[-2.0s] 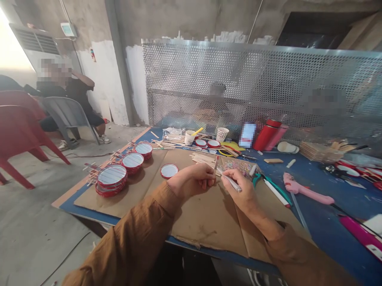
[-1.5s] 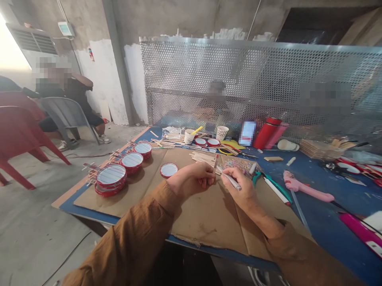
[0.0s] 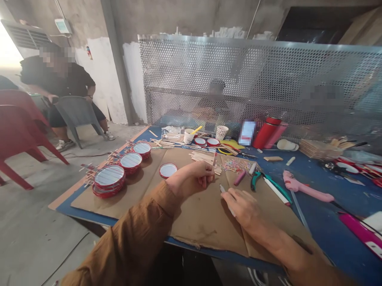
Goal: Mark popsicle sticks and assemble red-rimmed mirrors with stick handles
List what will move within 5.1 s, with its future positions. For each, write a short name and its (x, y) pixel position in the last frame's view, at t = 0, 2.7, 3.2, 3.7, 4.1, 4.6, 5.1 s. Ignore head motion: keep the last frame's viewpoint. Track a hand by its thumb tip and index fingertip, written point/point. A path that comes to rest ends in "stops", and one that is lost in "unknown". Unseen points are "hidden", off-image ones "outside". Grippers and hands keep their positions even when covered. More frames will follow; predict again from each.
white marker pen: (227, 199) (228, 204) (228, 204) (228, 204) (220, 207) (226, 197) (228, 177)

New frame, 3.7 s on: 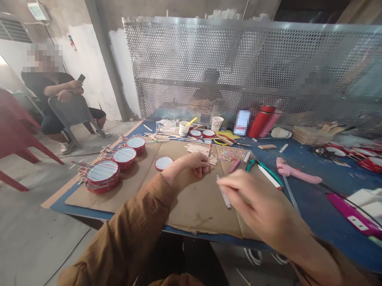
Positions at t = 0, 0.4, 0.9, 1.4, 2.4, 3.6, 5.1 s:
white marker pen: (223, 192) (216, 195) (220, 186) (222, 166) stops
right hand: (236, 203)/(225, 198) (218, 187)/(219, 193) (218, 180)/(216, 182) (217, 166)/(214, 162) stops

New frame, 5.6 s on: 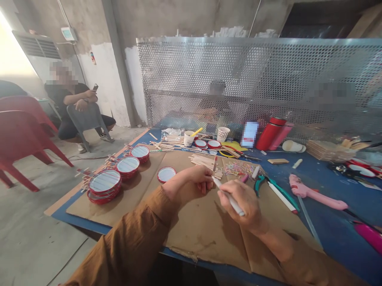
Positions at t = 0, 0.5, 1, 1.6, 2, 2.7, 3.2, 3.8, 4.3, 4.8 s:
white marker pen: (229, 196) (238, 181) (237, 182) (233, 182) (234, 182) (229, 182) (233, 183) (231, 185) (234, 183) (235, 183)
right hand: (221, 192)/(218, 190) (229, 178)/(226, 177) (230, 179)/(230, 176) (226, 180)/(226, 178) (228, 180)/(228, 179) (224, 181)/(223, 178) (226, 180)/(225, 178) (225, 181)/(225, 178) (227, 179)/(227, 178) (229, 179)/(228, 177)

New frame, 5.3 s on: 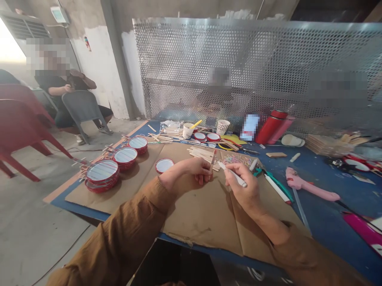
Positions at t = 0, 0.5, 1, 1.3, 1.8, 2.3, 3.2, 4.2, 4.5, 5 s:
white marker pen: (232, 174) (229, 175) (228, 177) (229, 175) (234, 175) (242, 170) (232, 167) (227, 179) stops
right hand: (226, 170)/(225, 170) (223, 172)/(223, 171) (221, 174)/(220, 173) (222, 173)/(220, 172) (227, 172)/(226, 172) (238, 165)/(235, 167) (227, 165)/(224, 161) (216, 171)/(214, 176) stops

